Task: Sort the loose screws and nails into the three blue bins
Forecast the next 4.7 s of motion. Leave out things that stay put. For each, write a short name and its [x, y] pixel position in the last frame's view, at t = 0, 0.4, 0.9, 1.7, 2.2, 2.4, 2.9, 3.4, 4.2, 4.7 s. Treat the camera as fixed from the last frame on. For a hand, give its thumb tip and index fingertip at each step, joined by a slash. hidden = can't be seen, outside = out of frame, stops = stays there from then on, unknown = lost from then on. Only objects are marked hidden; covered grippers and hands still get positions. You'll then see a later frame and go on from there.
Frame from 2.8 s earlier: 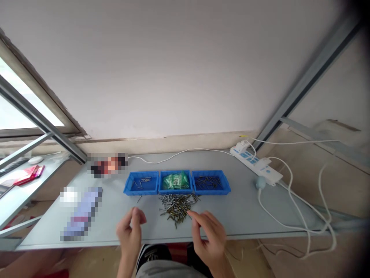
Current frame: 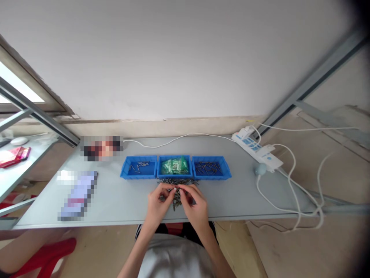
silver nail: [176, 188] [176, 190] [176, 189] [143, 169] hidden hidden hidden hidden hidden hidden
left hand: [174, 189]/[173, 189] [175, 192]/[175, 192] [174, 191]/[176, 191] [144, 173]/[144, 172] [155, 190]/[158, 190] [161, 190]/[163, 191] [167, 190]/[170, 191] [170, 192]/[172, 192] [164, 187]/[163, 198] [167, 189]/[166, 200]
right hand: [183, 191]/[178, 187] [180, 193]/[177, 191] [180, 192]/[176, 191] [185, 191]/[180, 189] [177, 199]/[174, 196] [174, 198]/[172, 197] [177, 196]/[176, 198] [179, 197]/[177, 199] [180, 210]/[178, 208] [176, 208]/[174, 208]

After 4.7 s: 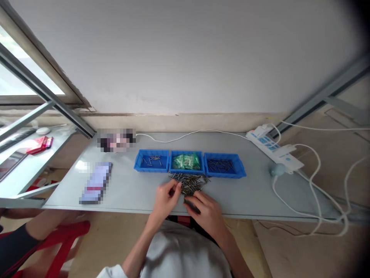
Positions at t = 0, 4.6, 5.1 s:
left hand: [180, 184]/[178, 193] [168, 190]/[167, 182] [192, 190]/[197, 189]
right hand: [188, 202]/[186, 202] [198, 192]/[196, 192] [196, 190]/[196, 191]

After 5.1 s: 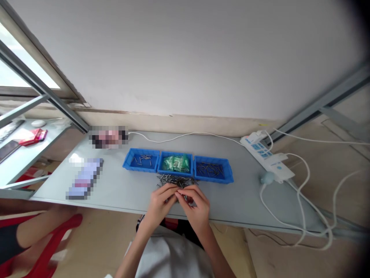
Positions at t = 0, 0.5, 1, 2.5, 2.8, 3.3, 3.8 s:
small metal screw: [176, 192] [180, 182] [182, 183] [171, 181] [171, 182] [181, 189] [180, 187]
left hand: [176, 193]/[181, 192] [173, 183]/[180, 179] [176, 188]/[184, 183] [170, 181]/[173, 183] [170, 182]/[174, 183] [178, 191]/[183, 187] [177, 189]/[181, 189]
right hand: [179, 193]/[178, 194] [183, 190]/[181, 187] [184, 188]/[182, 184] [188, 195]/[189, 195] [190, 193]/[189, 195] [185, 189]/[184, 189] [183, 188]/[182, 190]

